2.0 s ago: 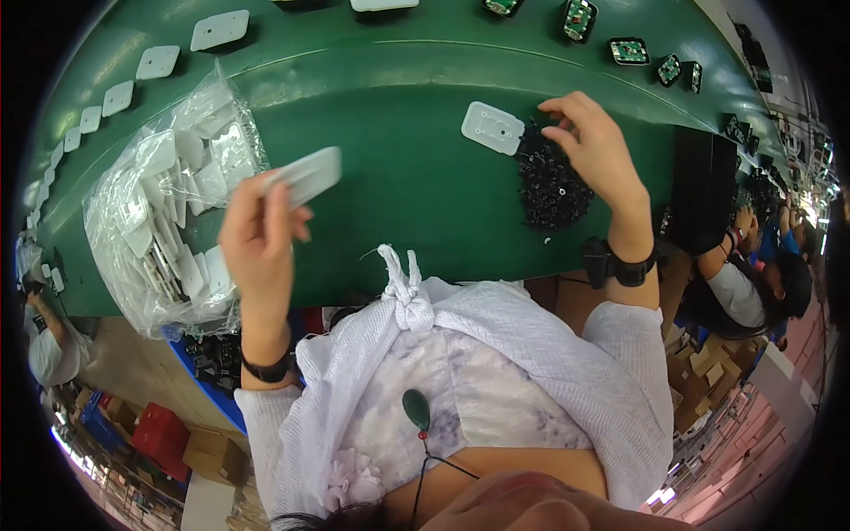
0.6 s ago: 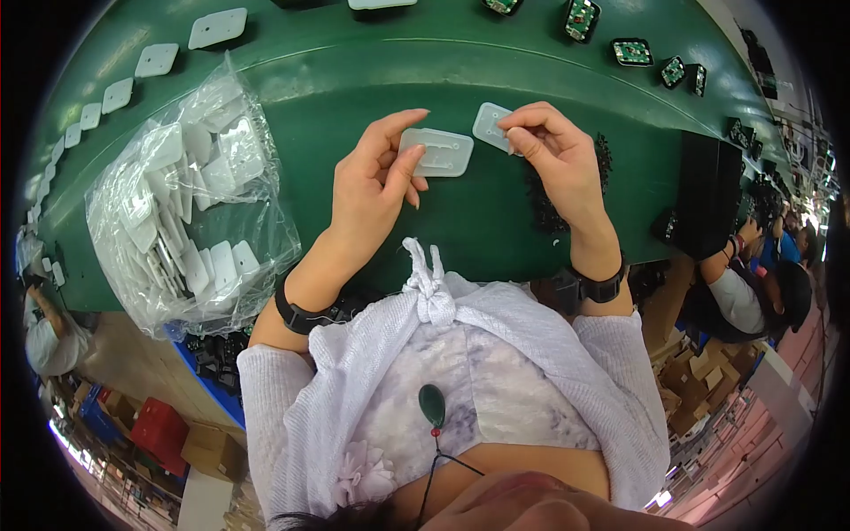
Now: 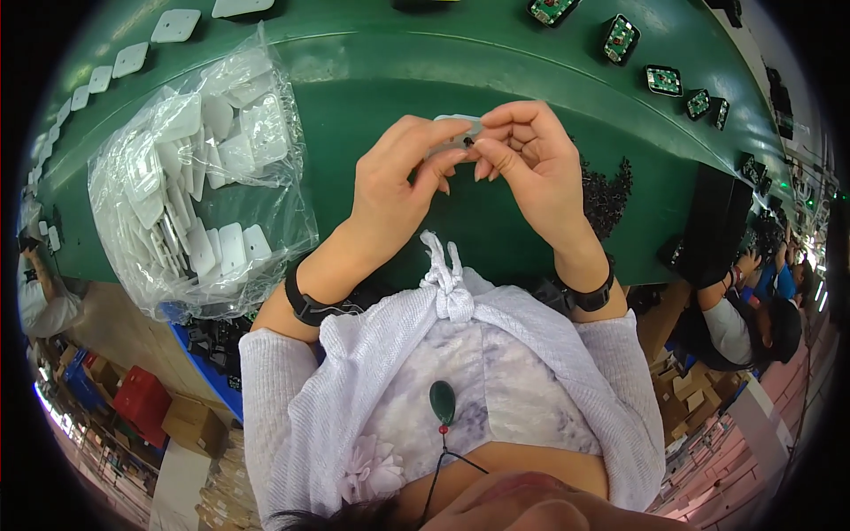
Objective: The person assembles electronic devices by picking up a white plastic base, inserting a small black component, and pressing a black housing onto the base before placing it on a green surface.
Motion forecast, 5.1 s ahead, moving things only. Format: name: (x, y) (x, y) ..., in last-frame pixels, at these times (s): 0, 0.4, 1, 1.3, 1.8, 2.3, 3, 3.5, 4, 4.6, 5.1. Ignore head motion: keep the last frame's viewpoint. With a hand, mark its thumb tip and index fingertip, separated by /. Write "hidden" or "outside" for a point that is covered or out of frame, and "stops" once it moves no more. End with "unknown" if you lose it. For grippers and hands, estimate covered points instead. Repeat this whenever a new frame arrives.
white plastic base: (454, 134) (457, 140) (470, 129) (463, 133) (472, 156) (427, 123) (425, 124) hidden hidden (430, 141) (417, 152)
black housing with circuit board: (551, 9) (551, 9) (551, 9) (551, 9) (551, 9) outside (482, 76) (416, 122) (426, 117) (413, 103) (406, 110)
small black component: (469, 141) (464, 146) (456, 138) (453, 139) (456, 148) (414, 117) (434, 115) hidden hidden hidden hidden
left hand: (453, 151)/(465, 128) (448, 151)/(460, 137) (449, 147)/(452, 138) (450, 147)/(448, 144) (452, 153)/(453, 148) (423, 96)/(415, 83) (394, 135)/(408, 94) (372, 149)/(400, 109) (416, 149)/(410, 99) (417, 131)/(409, 118) (414, 136)/(409, 121)
right hand: (484, 141)/(480, 121) (474, 150)/(476, 141) (472, 144)/(478, 139) (467, 145)/(472, 137) (468, 153)/(484, 141) outside (497, 93)/(496, 56) (437, 133)/(418, 101) (444, 121)/(424, 91) (445, 103)/(423, 76) (449, 112)/(442, 63)

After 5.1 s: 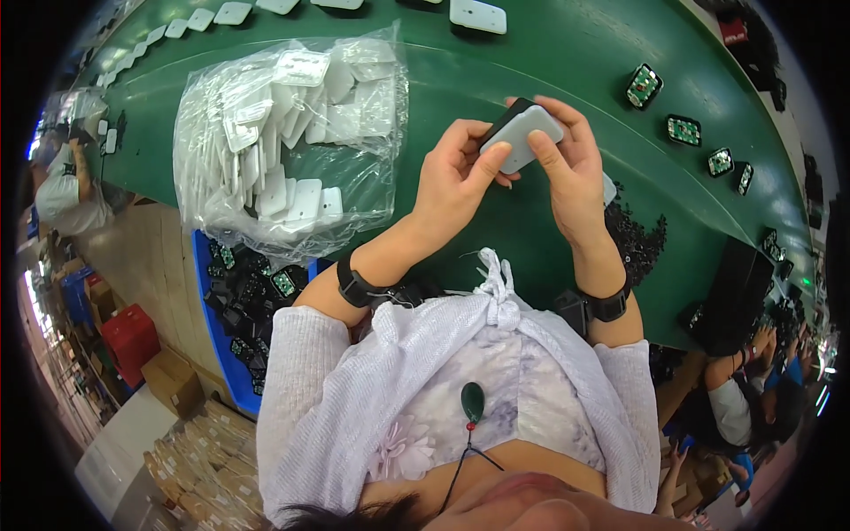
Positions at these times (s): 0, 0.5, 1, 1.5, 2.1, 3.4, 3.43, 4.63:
white plastic base: (522, 138) (568, 60) (510, 148) (512, 140) (568, 55) (553, 29) stops
black housing with circuit board: (507, 119) (560, 31) (505, 117) (496, 120) (559, 35) (541, 38) stops
left hand: (505, 145)/(500, 135) (337, 153)/(325, 137) (510, 161)/(503, 110) (503, 152)/(495, 98) (475, 171)/(447, 115) (196, 198)/(202, 203) (192, 205)/(198, 210) (301, 165)/(260, 138)
right hand: (536, 131)/(535, 96) (573, 50)/(568, 25) (532, 138)/(528, 105) (533, 139)/(531, 100) (574, 43)/(559, 15) (242, 126)/(231, 112) (242, 115)/(233, 104) (310, 147)/(279, 116)

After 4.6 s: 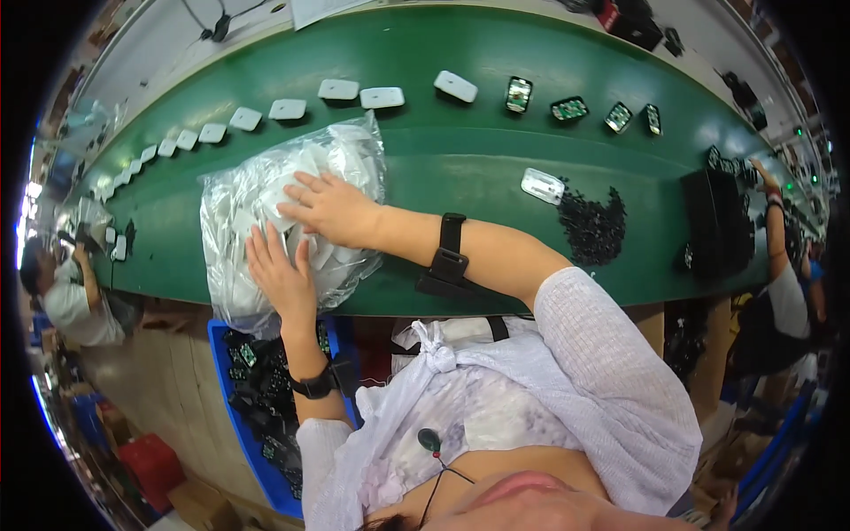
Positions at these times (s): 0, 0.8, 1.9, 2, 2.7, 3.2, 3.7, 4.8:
white plastic base: (542, 186) (542, 186) (521, 182) (516, 184) (488, 173) (511, 173) (518, 189) (524, 182)
clear bag of white plastic bases: (290, 219) (314, 224) (329, 224) stops
left hand: (306, 241)/(271, 221) (410, 234)/(394, 201) (507, 191)/(516, 163) (504, 190)/(509, 164) (478, 157)/(478, 135) (486, 175)/(486, 167) (487, 186)/(492, 178) (510, 195)/(512, 189)
right hand: (310, 226)/(283, 202) (427, 244)/(410, 223) (556, 209)/(568, 207) (562, 202)/(571, 202) (520, 170)/(520, 158) (497, 177)/(507, 164) (516, 193)/(513, 188) (528, 189)/(533, 192)

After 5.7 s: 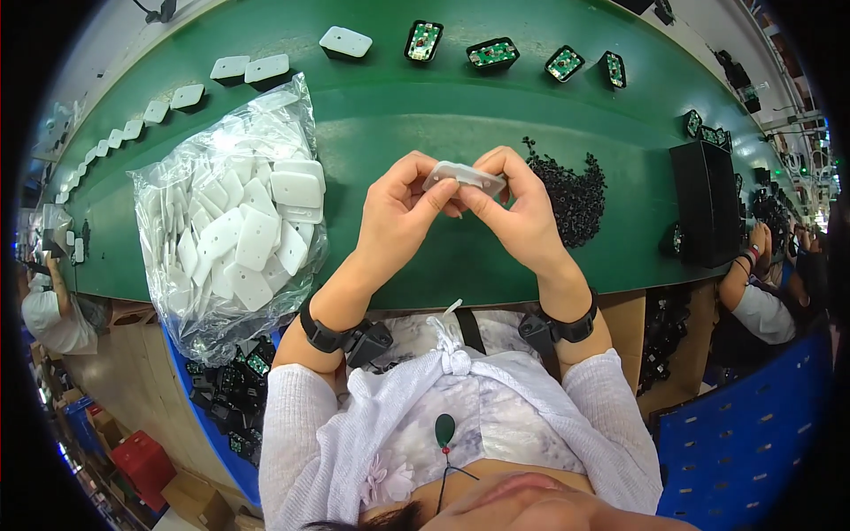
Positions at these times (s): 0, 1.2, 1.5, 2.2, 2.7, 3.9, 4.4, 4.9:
white plastic base: (466, 178) (410, 192) (403, 199) (408, 184) (412, 173) (376, 56) hidden hidden
white plastic base: hidden hidden hidden hidden hidden (240, 230) (415, 204) (437, 200)
black housing with circuit board: (424, 41) (455, 129) (418, 181) (411, 198) (399, 156) (369, 64) hidden hidden
small black component: (460, 183) (416, 191) hidden hidden hidden hidden hidden hidden
small black component: hidden hidden hidden hidden hidden (484, 166) (481, 171) (445, 204)
left hand: (450, 182)/(452, 179) (395, 213)/(401, 176) (368, 214)/(373, 166) (390, 224)/(396, 183) (405, 198)/(403, 185) (243, 242)/(225, 227) (406, 214)/(396, 175) (429, 215)/(440, 201)
right hand: (462, 191)/(477, 186) (464, 140)/(454, 106) (438, 194)/(420, 164) (435, 202)/(409, 176) (404, 172)/(398, 132) (478, 131)/(471, 112) (487, 180)/(486, 172) (451, 207)/(453, 195)

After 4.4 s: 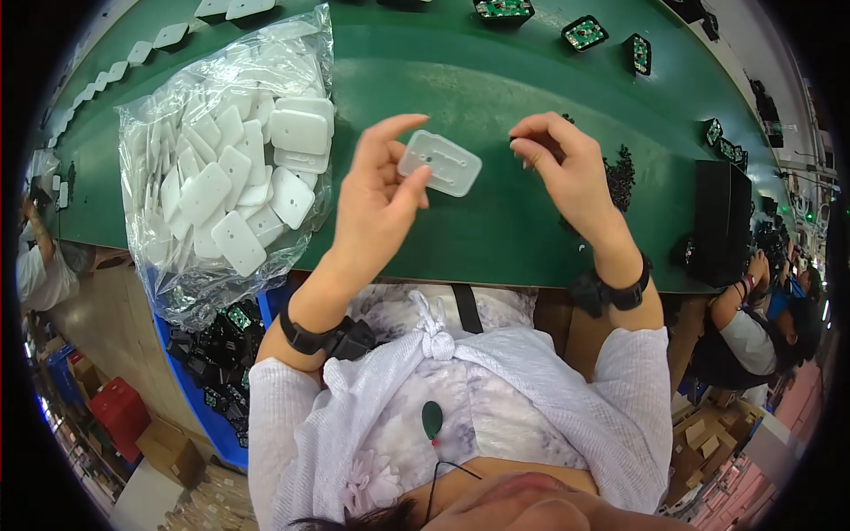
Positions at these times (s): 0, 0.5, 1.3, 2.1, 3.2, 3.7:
white plastic base: (440, 162) (465, 162) (469, 164) (468, 175) (444, 151) hidden
black housing with circuit board: (503, 8) (503, 8) (503, 8) (503, 8) (503, 119) (444, 163)
small black component: (513, 138) (473, 167) (459, 177) (456, 174) hidden hidden
left hand: (427, 171)/(423, 127) (452, 176)/(468, 163) (457, 184)/(456, 177) (438, 173)/(442, 175) (441, 188)/(435, 134) (398, 177)/(433, 139)
right hand: (518, 149)/(518, 141) (480, 172)/(484, 159) (466, 183)/(475, 184) (466, 183)/(483, 168) (516, 138)/(518, 95) (471, 183)/(455, 142)

